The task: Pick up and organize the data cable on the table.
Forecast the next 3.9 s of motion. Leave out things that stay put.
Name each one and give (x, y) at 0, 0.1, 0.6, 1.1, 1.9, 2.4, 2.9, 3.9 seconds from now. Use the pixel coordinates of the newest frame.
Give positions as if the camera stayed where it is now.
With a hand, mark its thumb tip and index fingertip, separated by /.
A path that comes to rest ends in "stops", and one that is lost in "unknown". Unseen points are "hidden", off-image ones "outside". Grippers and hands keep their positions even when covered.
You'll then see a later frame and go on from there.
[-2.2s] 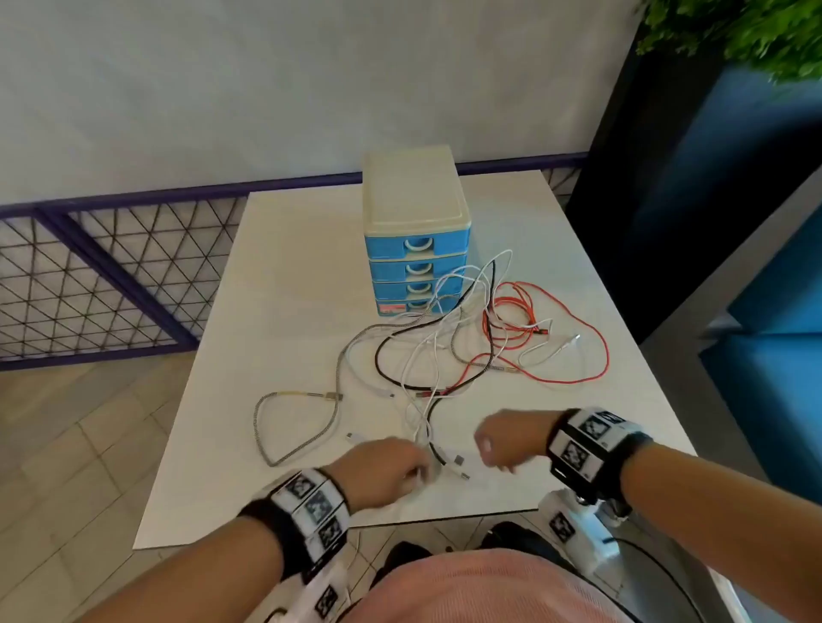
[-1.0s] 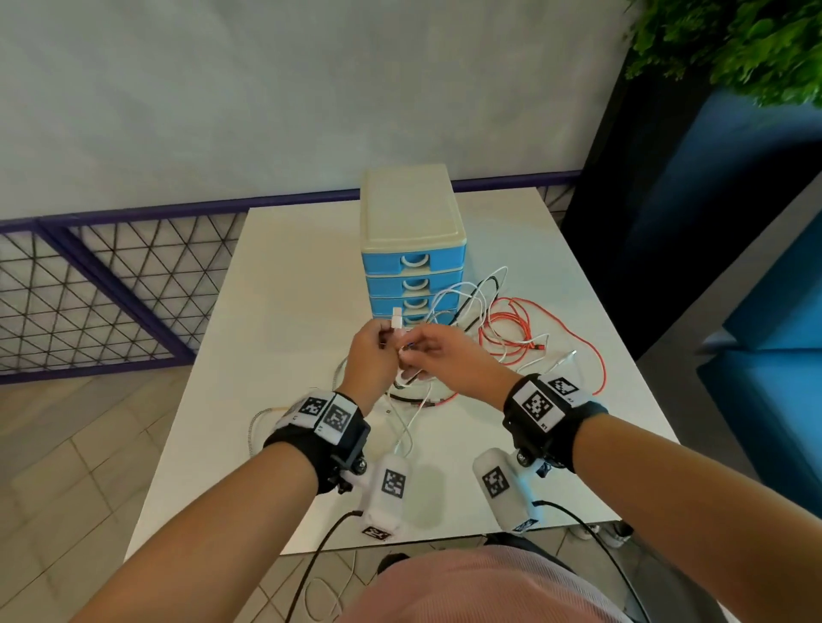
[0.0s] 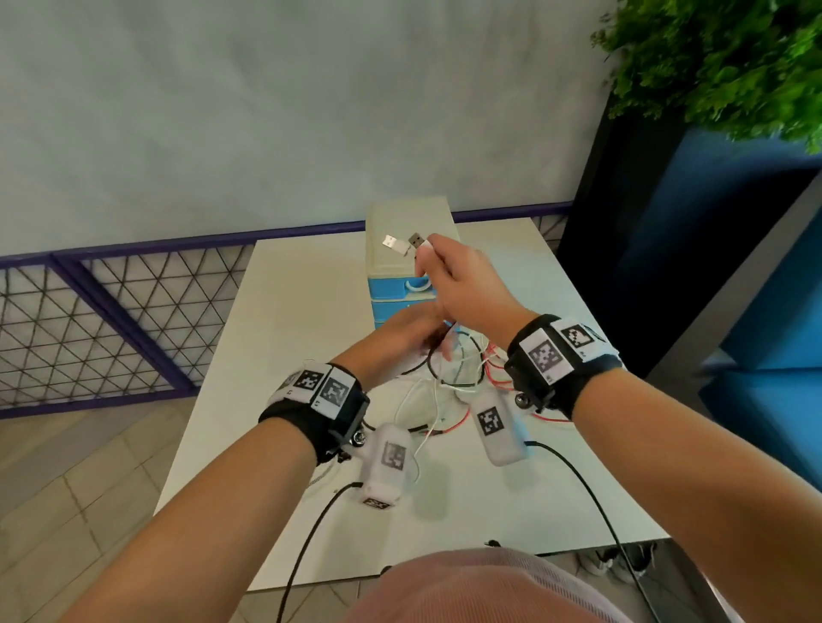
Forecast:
bunch of white, black and red data cables: (450, 362) (458, 362) (456, 361) (434, 324) (431, 339) (425, 321) (425, 333) (402, 362)
left hand: (456, 307)/(459, 333) (454, 368)/(430, 375) (432, 326)/(441, 338) (410, 344)/(407, 366) (433, 279)/(438, 298) (410, 359)/(407, 386) (357, 302)/(364, 320) (319, 429)/(295, 447)
right hand: (422, 246)/(424, 273) (439, 247)/(452, 267) (436, 309)/(447, 273) (504, 195)/(506, 220) (422, 257)/(438, 283) (493, 194)/(479, 207) (487, 245)/(475, 259) (430, 293)/(423, 313)

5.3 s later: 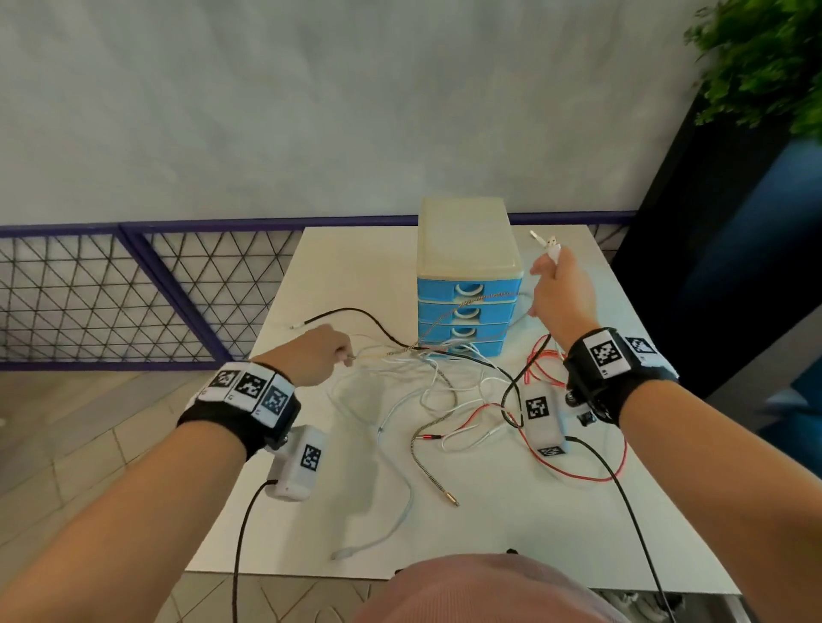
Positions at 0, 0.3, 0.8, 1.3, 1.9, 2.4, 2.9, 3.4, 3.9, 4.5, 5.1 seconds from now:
bunch of white, black and red data cables: (452, 372) (461, 375) (455, 392) (457, 397) (484, 378) (502, 383) (474, 385) (515, 384) (523, 383) (451, 361) (456, 368)
left hand: (341, 349)/(346, 366) (438, 300)/(437, 275) (370, 523)/(370, 497) (384, 442)/(386, 446) (481, 365)/(456, 367) (423, 442)/(430, 448) (463, 296)/(472, 283) (486, 459)/(485, 460) (452, 471)/(458, 465) (440, 317)/(432, 304) (457, 310)/(465, 312)
right hand: (550, 264)/(538, 267) (462, 255)/(447, 268) (457, 291)/(447, 306) (450, 300)/(445, 321) (490, 245)/(479, 259) (528, 262)/(517, 276) (470, 283)/(458, 300) (533, 280)/(523, 291) (547, 279)/(536, 284) (448, 270)/(422, 287) (447, 273)/(426, 298)

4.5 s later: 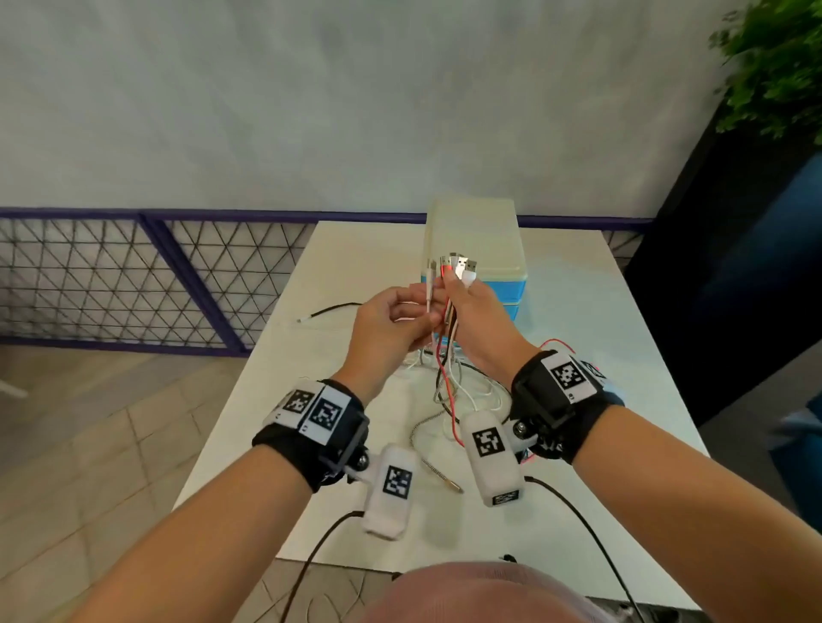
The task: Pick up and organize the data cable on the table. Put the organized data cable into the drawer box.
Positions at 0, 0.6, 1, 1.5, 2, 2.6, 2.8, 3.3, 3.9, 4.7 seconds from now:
bunch of white, black and red data cables: (446, 360) (450, 367) (449, 377) (444, 370) (453, 354) (455, 362) (457, 361) (465, 369) (469, 364) (466, 356)
left hand: (438, 315)/(431, 301) (455, 309)/(463, 311) (470, 331)/(469, 344) (425, 403)/(416, 413) (349, 371)/(343, 377) (421, 293)/(424, 304) (454, 258)/(471, 253) (486, 278)/(496, 265) (491, 330)/(487, 358) (442, 315)/(434, 367)
right hand: (448, 269)/(422, 285) (446, 272)/(425, 296) (461, 264)/(438, 287) (520, 224)/(498, 248) (544, 210)/(526, 241) (486, 262)/(462, 272) (466, 267)/(462, 293) (457, 299)/(466, 322) (488, 254)/(469, 283) (533, 242)/(526, 276)

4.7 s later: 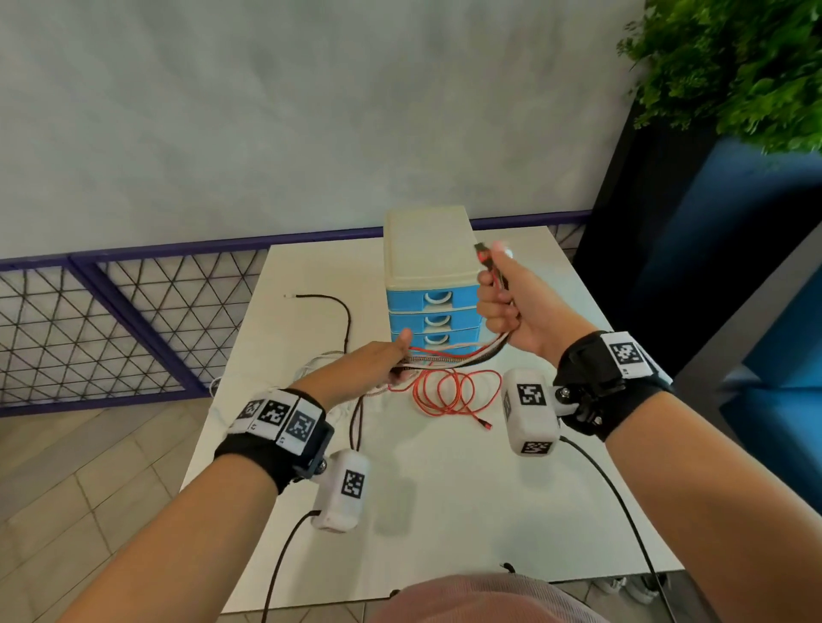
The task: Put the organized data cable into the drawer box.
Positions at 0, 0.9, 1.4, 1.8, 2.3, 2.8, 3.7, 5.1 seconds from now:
bunch of white, black and red data cables: (443, 365) (446, 374) (461, 356) (450, 379) (453, 384) (461, 378) (450, 384) (457, 367)
left hand: (414, 328)/(412, 380) (420, 326)/(434, 363) (481, 349)/(480, 375) (471, 345)/(460, 393) (451, 359)/(422, 399) (452, 371)/(429, 378) (454, 373)/(429, 286) (436, 360)/(423, 365)
right hand: (492, 246)/(490, 279) (459, 260)/(449, 275) (469, 248)/(461, 271) (463, 262)/(455, 279) (449, 291)/(445, 313) (439, 312)/(421, 333) (413, 337)/(403, 356) (455, 320)/(447, 334)

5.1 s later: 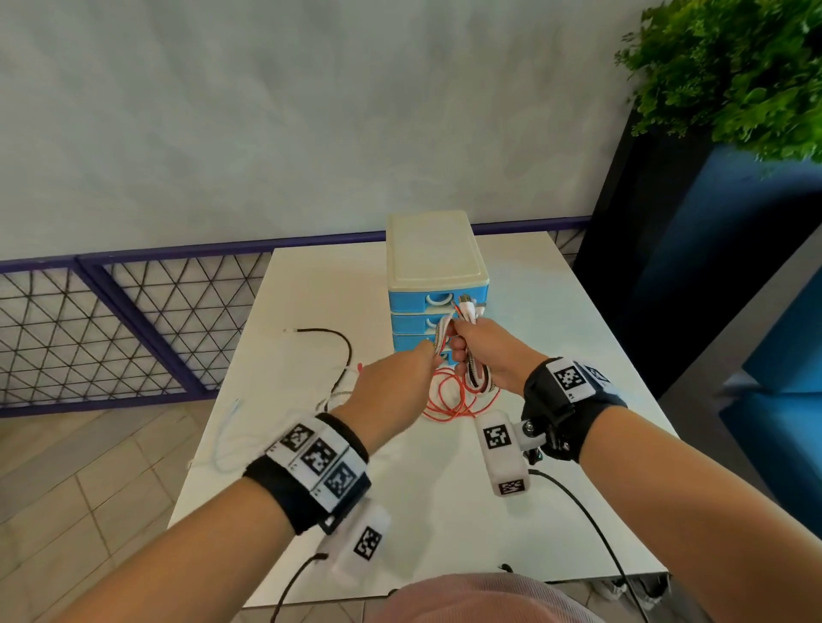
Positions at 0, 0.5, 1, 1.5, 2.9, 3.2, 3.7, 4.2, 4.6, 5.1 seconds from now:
bunch of white, black and red data cables: (457, 366) (463, 367) (459, 344) (456, 362) (450, 365) (448, 372) (455, 357) (451, 364) (466, 351) (463, 377)
left hand: (437, 359)/(425, 364) (445, 359)/(449, 340) (468, 368)/(456, 378) (460, 398)/(448, 421) (409, 340)/(428, 352) (422, 342)/(417, 328) (408, 351)/(395, 373) (428, 324)/(431, 350) (467, 324)/(463, 339) (453, 366)/(449, 356)
right hand: (455, 320)/(448, 334) (434, 291)/(430, 331) (440, 293)/(438, 314) (468, 259)/(453, 289) (423, 318)/(417, 343) (411, 345)/(403, 360) (443, 346)/(437, 349) (436, 315)/(428, 332) (478, 291)/(430, 312) (423, 336)/(421, 349)

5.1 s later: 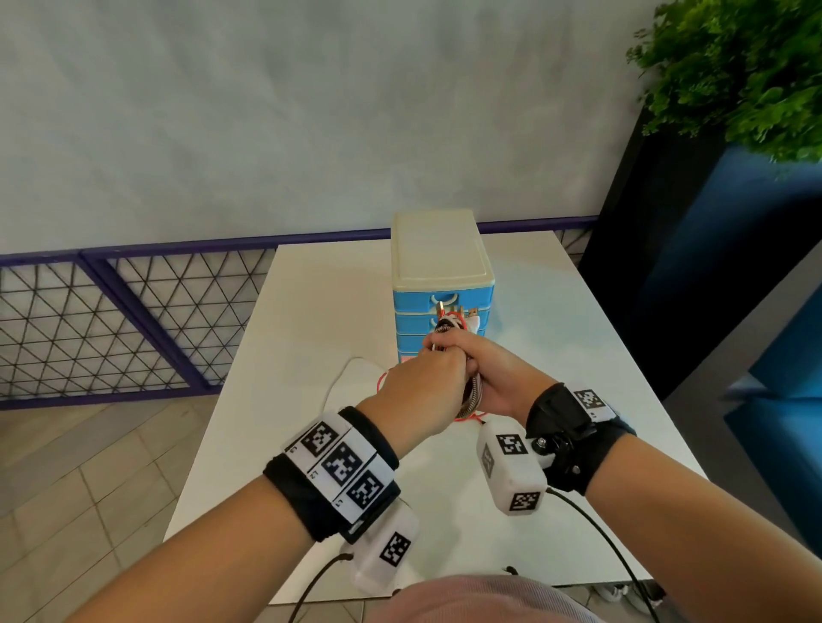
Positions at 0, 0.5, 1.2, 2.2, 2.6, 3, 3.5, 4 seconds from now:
bunch of white, black and red data cables: (467, 379) (477, 353) (464, 366) (458, 341) (466, 353) (468, 357) (464, 356) (466, 369)
left hand: (458, 368)/(454, 357) (488, 392)/(475, 418) (428, 395)/(419, 420) (316, 425)/(324, 433) (375, 346)/(389, 336) (458, 347)/(446, 401) (429, 362)/(426, 386) (430, 360)/(433, 379)
right hand: (428, 338)/(426, 350) (475, 284)/(471, 302) (508, 270)/(509, 291) (563, 236)/(560, 262) (489, 253)/(493, 289) (501, 252)/(505, 288) (500, 270)/(500, 291) (435, 330)/(431, 347)

